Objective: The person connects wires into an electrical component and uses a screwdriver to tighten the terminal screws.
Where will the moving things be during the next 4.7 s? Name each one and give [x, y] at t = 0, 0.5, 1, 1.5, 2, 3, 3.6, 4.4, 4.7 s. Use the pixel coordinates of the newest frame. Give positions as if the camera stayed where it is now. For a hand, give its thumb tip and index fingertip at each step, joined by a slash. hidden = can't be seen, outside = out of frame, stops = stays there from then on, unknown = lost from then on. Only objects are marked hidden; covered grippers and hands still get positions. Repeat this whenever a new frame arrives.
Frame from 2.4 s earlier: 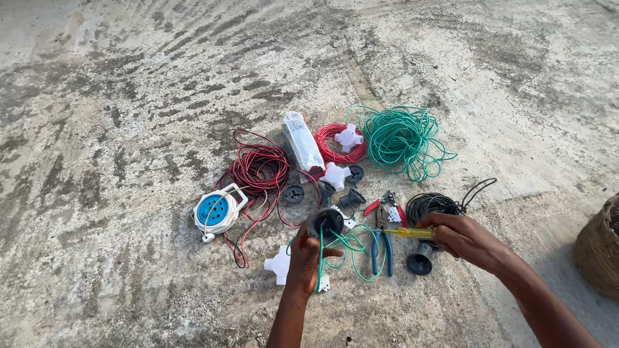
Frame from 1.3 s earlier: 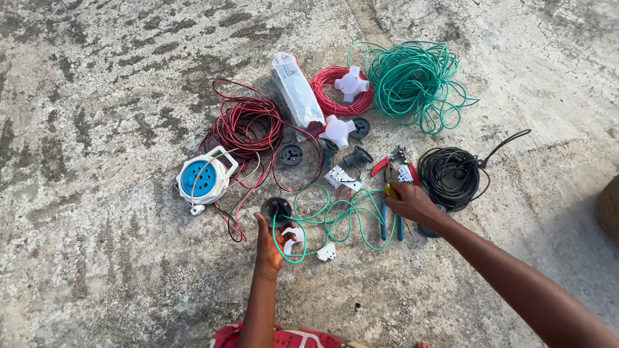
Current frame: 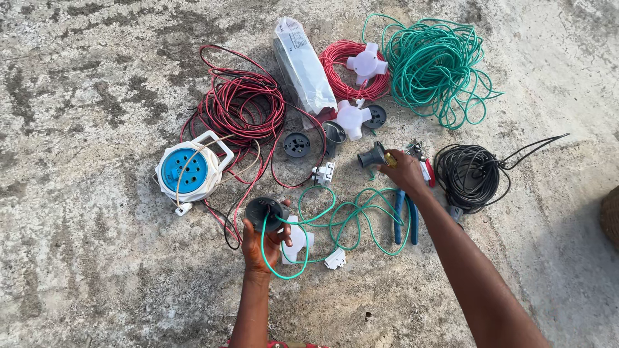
gray lamp holder with green wires: [264, 215] [283, 218] [291, 228] [263, 212] [273, 208] [306, 217] [307, 221] [317, 222] [317, 223]
yellow screwdriver: [391, 160] [385, 174] [389, 195] [334, 210] [313, 191] [324, 216] [316, 228] [329, 221] [331, 220]
short green wire: [343, 224] [346, 225] [348, 245] [331, 246] [335, 249] [334, 261] stops
gray lamp holder: [373, 156] [387, 101] stops
left hand: [241, 220]/[273, 201] [264, 231]/[289, 210] [274, 235]/[297, 217] [242, 224]/[274, 200] [256, 224]/[279, 205] [318, 237]/[306, 205] [316, 237]/[308, 210] [314, 239]/[314, 211] [313, 240]/[313, 212]
right hand: [375, 167]/[386, 153] [372, 178]/[379, 167] [381, 201]/[390, 186] [335, 211]/[337, 211] [314, 190]/[312, 187] [319, 222]/[309, 211] [320, 224]/[310, 217] [324, 228]/[316, 215] [326, 228]/[319, 215]

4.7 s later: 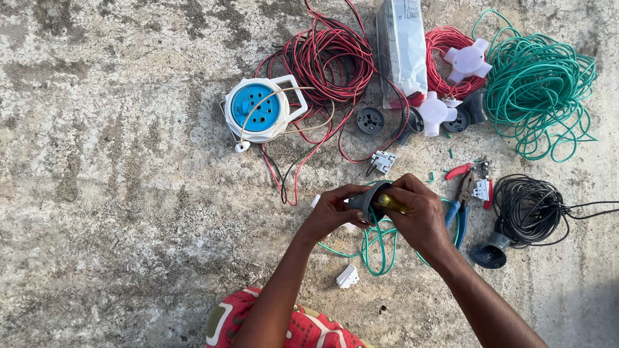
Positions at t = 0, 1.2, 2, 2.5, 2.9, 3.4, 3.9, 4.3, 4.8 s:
yellow screwdriver: [391, 203] [392, 212] [384, 214] [382, 218] [380, 215] [379, 212] [374, 216] [381, 211] [392, 208]
right hand: [383, 210]/[380, 195] [382, 211]/[375, 197] [384, 212]/[377, 200] [384, 214]/[380, 208] [380, 209]/[377, 202] [378, 210]/[378, 201] [373, 213]/[375, 205] [379, 214]/[373, 198] [387, 211]/[381, 193]

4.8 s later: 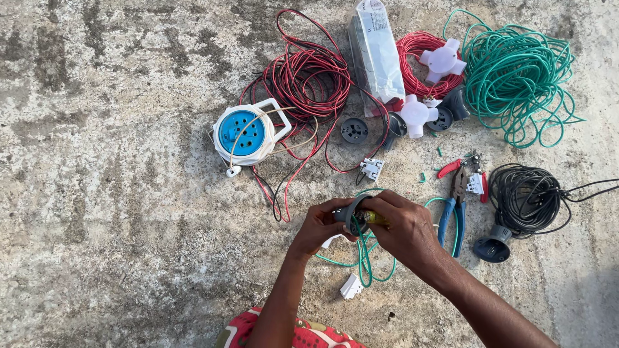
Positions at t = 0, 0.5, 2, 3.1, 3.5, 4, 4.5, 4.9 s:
gray lamp holder with green wires: [352, 215] [362, 206] [350, 215] [356, 202] [380, 222] [420, 230] [426, 225] [433, 217]
yellow screwdriver: [375, 218] [386, 211] [370, 228] [407, 220] [436, 219] [476, 241] [483, 256] [486, 260]
short green wire: [368, 258] [374, 248] [368, 255] [370, 252] [378, 264] [414, 296] [427, 297] [429, 294]
left hand: [347, 229]/[354, 202] [351, 219]/[356, 195] [325, 216]/[335, 213] [339, 205]/[346, 195] [361, 214]/[369, 206] [398, 224]/[405, 212] [404, 220]/[413, 209] [409, 213]/[420, 200]
right hand: [372, 222]/[363, 205] [374, 202]/[367, 202] [354, 220]/[350, 227] [379, 215]/[370, 203] [410, 222]/[403, 208] [441, 243]/[443, 228] [458, 244]/[469, 233] [473, 248]/[488, 248]

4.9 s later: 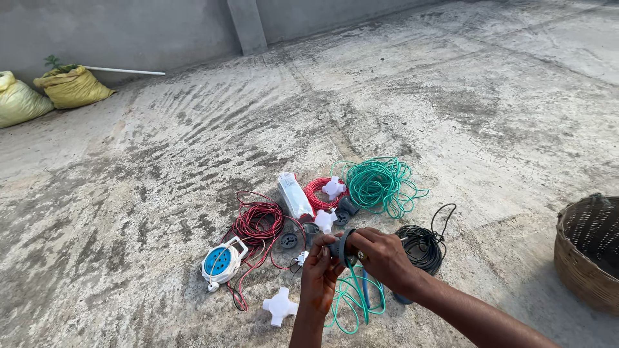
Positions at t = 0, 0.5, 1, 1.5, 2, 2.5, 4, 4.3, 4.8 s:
gray lamp holder with green wires: [342, 248] [342, 245] [345, 252] [347, 252] [346, 250] [346, 250] [343, 246] [360, 248] [339, 252]
yellow screwdriver: [363, 255] [397, 235] [387, 250] [401, 237] [401, 234] [400, 235] [383, 244] [387, 272] [398, 267]
left hand: [325, 249]/[330, 241] [325, 246]/[332, 238] [327, 252]/[334, 244] [330, 251]/[338, 242] [328, 251]/[336, 241] [329, 254]/[336, 244] [324, 251]/[330, 241] [341, 244]/[346, 236] [322, 257]/[327, 247]
right hand: [358, 253]/[351, 244] [361, 251]/[352, 249] [363, 258]/[354, 247] [366, 248]/[356, 242] [358, 255]/[350, 243] [361, 253]/[351, 244] [363, 248]/[362, 241] [369, 246]/[364, 248] [370, 245]/[364, 242]

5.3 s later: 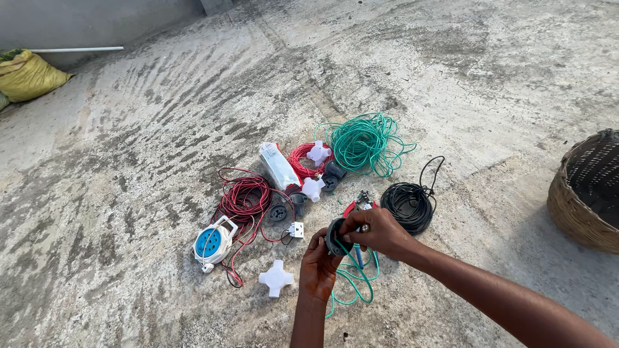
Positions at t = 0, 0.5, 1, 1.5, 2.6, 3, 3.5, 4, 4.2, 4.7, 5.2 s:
yellow screwdriver: [366, 228] [394, 231] [364, 240] [394, 228] [395, 231] [396, 231] [397, 230] [397, 223] stops

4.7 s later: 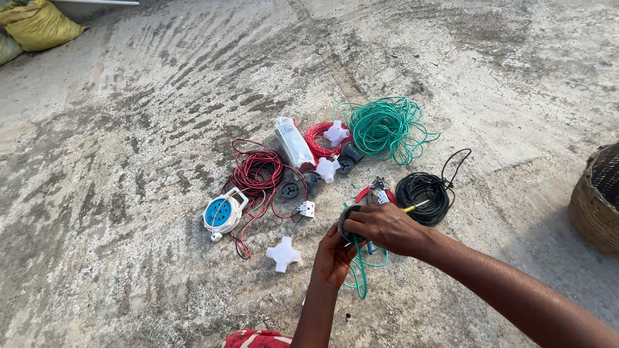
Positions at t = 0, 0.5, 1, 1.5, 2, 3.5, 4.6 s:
gray lamp holder with green wires: [351, 224] [353, 226] [352, 225] [350, 223] [349, 223] [336, 226] [341, 231]
yellow screwdriver: [409, 209] [409, 213] hidden hidden hidden [401, 246] [363, 229]
left hand: [338, 228]/[347, 218] [338, 229]/[346, 221] [334, 230]/[342, 223] [333, 228]/[342, 221] [332, 229]/[339, 222] [319, 232]/[322, 223] [325, 232]/[331, 225]
right hand: [359, 235]/[352, 227] [363, 233]/[352, 226] [354, 227]/[361, 223] [352, 228]/[358, 222] [355, 230]/[353, 220] [366, 220]/[358, 217] [352, 238]/[345, 229]

